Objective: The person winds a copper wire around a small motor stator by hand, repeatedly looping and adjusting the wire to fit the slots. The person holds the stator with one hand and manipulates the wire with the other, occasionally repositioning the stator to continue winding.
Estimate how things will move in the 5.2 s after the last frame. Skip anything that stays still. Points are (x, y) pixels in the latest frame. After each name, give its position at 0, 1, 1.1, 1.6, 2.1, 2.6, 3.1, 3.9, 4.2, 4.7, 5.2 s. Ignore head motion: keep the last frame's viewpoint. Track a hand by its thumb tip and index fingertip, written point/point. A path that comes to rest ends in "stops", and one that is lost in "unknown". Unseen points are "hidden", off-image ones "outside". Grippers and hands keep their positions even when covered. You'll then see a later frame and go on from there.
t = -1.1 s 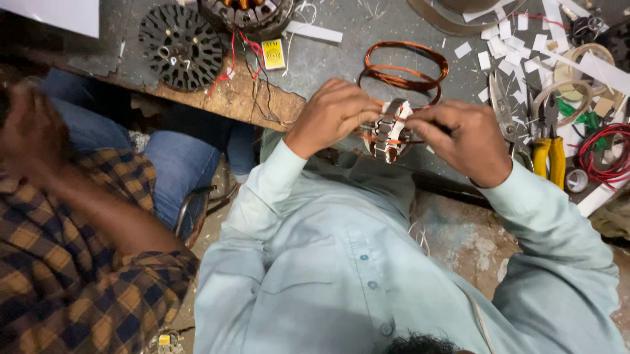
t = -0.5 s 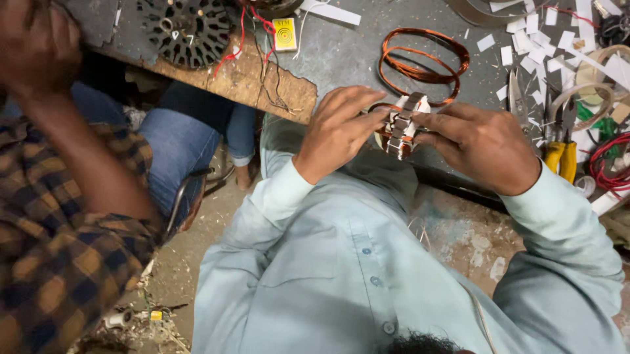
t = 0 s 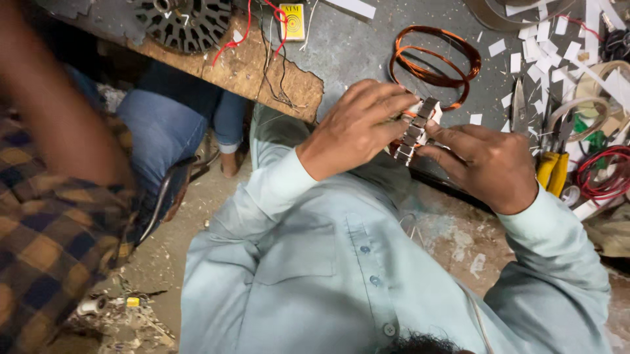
small motor stator: (415, 130) (420, 125) (424, 120) (438, 121) (441, 121) (433, 118) (424, 120) (437, 133) stops
copper wire coil: (411, 116) hidden hidden hidden hidden hidden hidden (486, 132) stops
left hand: (397, 136)/(403, 122) (474, 149)/(494, 115) (479, 146)/(484, 121) (517, 154)/(499, 116) (518, 139)/(509, 105) (520, 142)/(501, 107) (500, 147)/(498, 118) (398, 130)/(404, 112) (397, 132)/(396, 116) (395, 122)/(390, 111) (390, 123)/(388, 110)
right hand: (423, 151)/(429, 126) (489, 161)/(493, 146) (505, 152)/(514, 135) (559, 154)/(538, 141) (560, 150)/(540, 135) (548, 150)/(528, 134) (531, 140)/(514, 124) (522, 148)/(502, 134) (524, 153)/(504, 139) stops

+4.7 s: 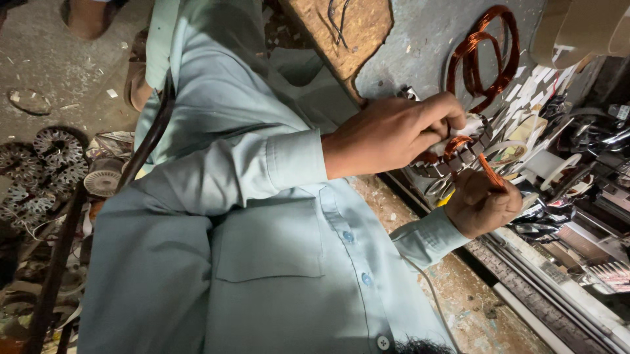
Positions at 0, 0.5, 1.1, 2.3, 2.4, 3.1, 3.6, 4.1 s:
small motor stator: (453, 147) (452, 146) (450, 134) (444, 122) (456, 119) (490, 132) (490, 132) (481, 130)
copper wire coil: (490, 171) (488, 171) (486, 156) (460, 171) hidden hidden hidden (443, 180)
left hand: (444, 132)/(453, 121) (436, 128)/(453, 119) (505, 202)/(534, 204) (475, 176)/(488, 165) (477, 175)/(488, 167) (487, 172)/(512, 160) (475, 196)/(498, 192) (431, 193)/(444, 188)
right hand: (507, 205)/(500, 184) (505, 205)/(499, 183) (499, 187)/(491, 175) (445, 168)/(449, 158) (451, 164)/(456, 153) (450, 144)/(447, 132) (428, 162)/(433, 131) (435, 151)/(455, 130)

